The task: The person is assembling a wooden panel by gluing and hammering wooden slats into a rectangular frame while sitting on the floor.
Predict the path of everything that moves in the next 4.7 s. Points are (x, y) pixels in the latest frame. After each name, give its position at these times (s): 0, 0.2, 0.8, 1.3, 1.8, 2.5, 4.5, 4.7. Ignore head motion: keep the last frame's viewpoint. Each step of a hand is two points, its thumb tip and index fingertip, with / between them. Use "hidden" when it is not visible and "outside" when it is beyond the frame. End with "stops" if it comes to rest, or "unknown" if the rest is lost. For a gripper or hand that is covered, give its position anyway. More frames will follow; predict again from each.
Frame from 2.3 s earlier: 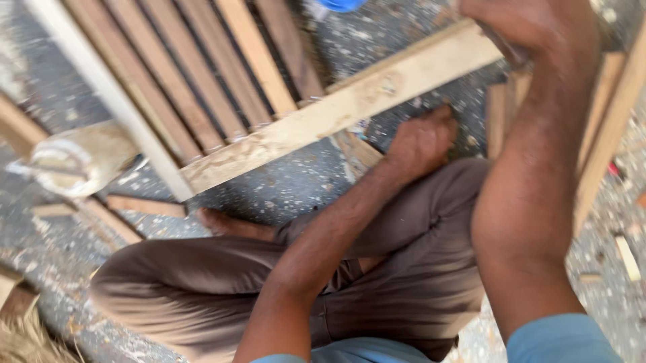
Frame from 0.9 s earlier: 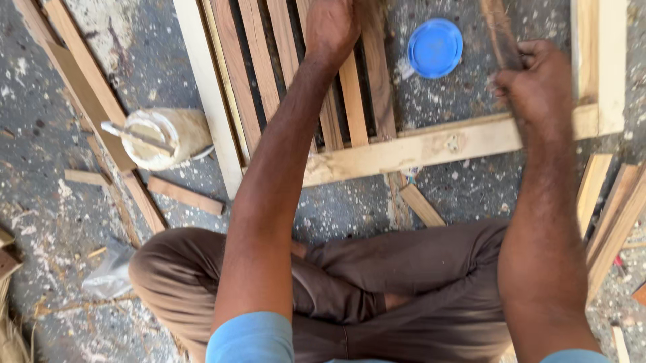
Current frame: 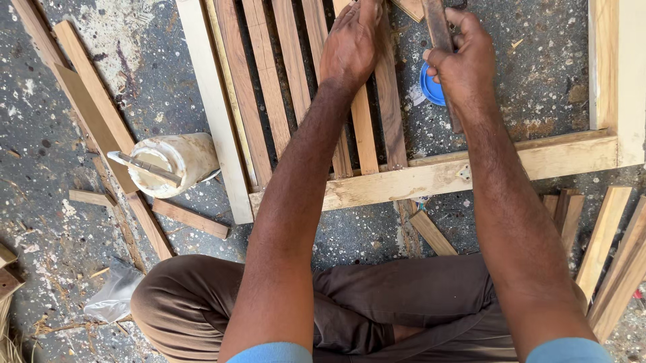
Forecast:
wooden-handled hammer: (438, 28) (433, 26) (428, 13) (428, 7) (426, 9) (428, 4) outside outside
right hand: (428, 54)/(446, 14) (426, 54)/(442, 15) (439, 49)/(442, 12) (438, 52)/(446, 13) (437, 56)/(447, 12) (436, 57)/(448, 14) (415, 18)/outside (427, 16)/outside

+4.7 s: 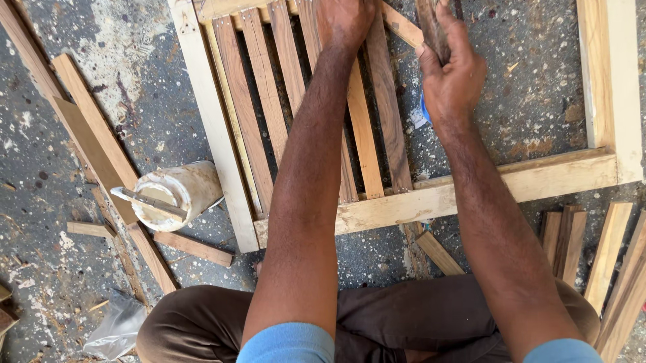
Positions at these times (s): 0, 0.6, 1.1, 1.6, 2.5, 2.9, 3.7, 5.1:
wooden-handled hammer: (432, 25) (426, 23) (428, 17) (476, 33) (524, 77) stops
left hand: outside outside outside outside (371, 148)/(336, 132) (358, 151)/(336, 133) (349, 121)/(344, 114) outside
right hand: (422, 47)/(438, 14) (417, 48)/(434, 11) (431, 41)/(439, 2) (464, 65)/(492, 22) (404, 32)/(415, 0) (408, 39)/(417, 20) (409, 42)/(412, 36) (384, 91)/(401, 55)

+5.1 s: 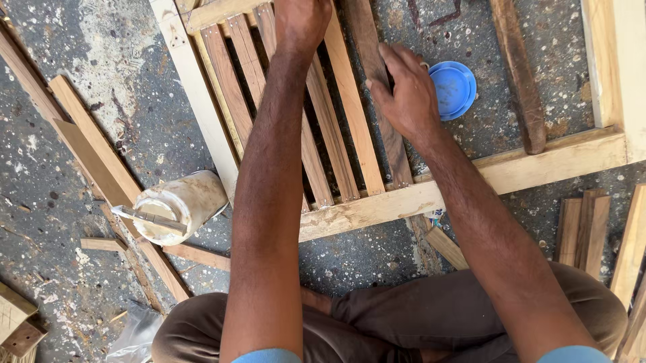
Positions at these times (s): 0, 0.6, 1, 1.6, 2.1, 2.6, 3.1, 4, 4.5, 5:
wooden-handled hammer: (515, 55) (515, 55) (515, 55) (515, 55) (510, 55) (409, 10) (398, 11) (486, 52) (496, 35) (496, 35)
left hand: outside outside outside (366, 11)/outside (365, 14)/outside (360, 14)/outside (359, 11)/outside (364, 16)/outside unknown
right hand: (372, 83)/(386, 45) (373, 65)/(375, 38) (372, 67)/(374, 38) (369, 73)/(374, 37) (495, 69)/(517, 44) (402, 16)/outside (395, 15)/(402, 5) (479, 40)/(495, 12) (407, 96)/(409, 79) (395, 181)/(396, 167)

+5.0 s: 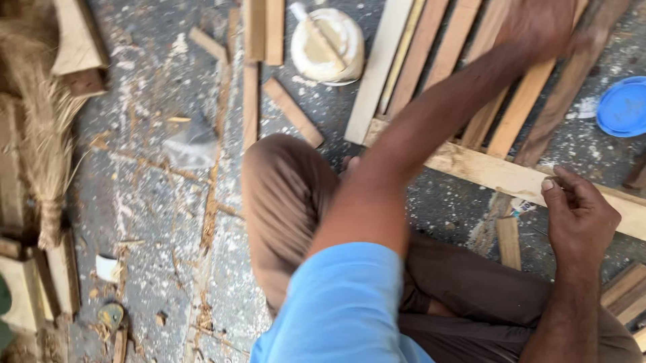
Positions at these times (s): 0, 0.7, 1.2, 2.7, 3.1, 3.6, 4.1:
wooden-handled hammer: (638, 173) (638, 173) (638, 173) (638, 173) (638, 173) outside outside
short reddish wooden block: (293, 112) (291, 112) (535, 146) (622, 49) (635, 40) (640, 52) (640, 52)
left hand: (586, 51)/outside (504, 152)/(510, 122) (526, 116)/(521, 90) (486, 192)/(517, 158) outside outside outside
right hand: (548, 184)/(558, 173) (301, 136)/(295, 119) (549, 182)/(567, 158) (633, 54)/outside outside outside outside

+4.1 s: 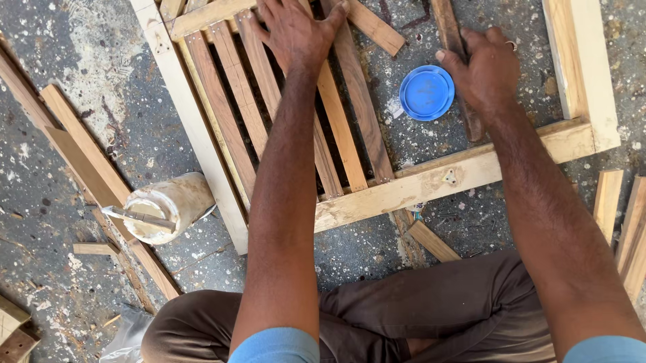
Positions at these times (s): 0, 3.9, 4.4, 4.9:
wooden-handled hammer: (454, 50) (410, 32) (394, 18) (377, 3)
left hand: (342, 11)/outside (334, 6)/(307, 3) (336, 16)/outside (335, 10)/outside
right hand: (441, 61)/(467, 30) (377, 7)/(383, 7) (366, 14)/(370, 4) (366, 10)/(369, 2)

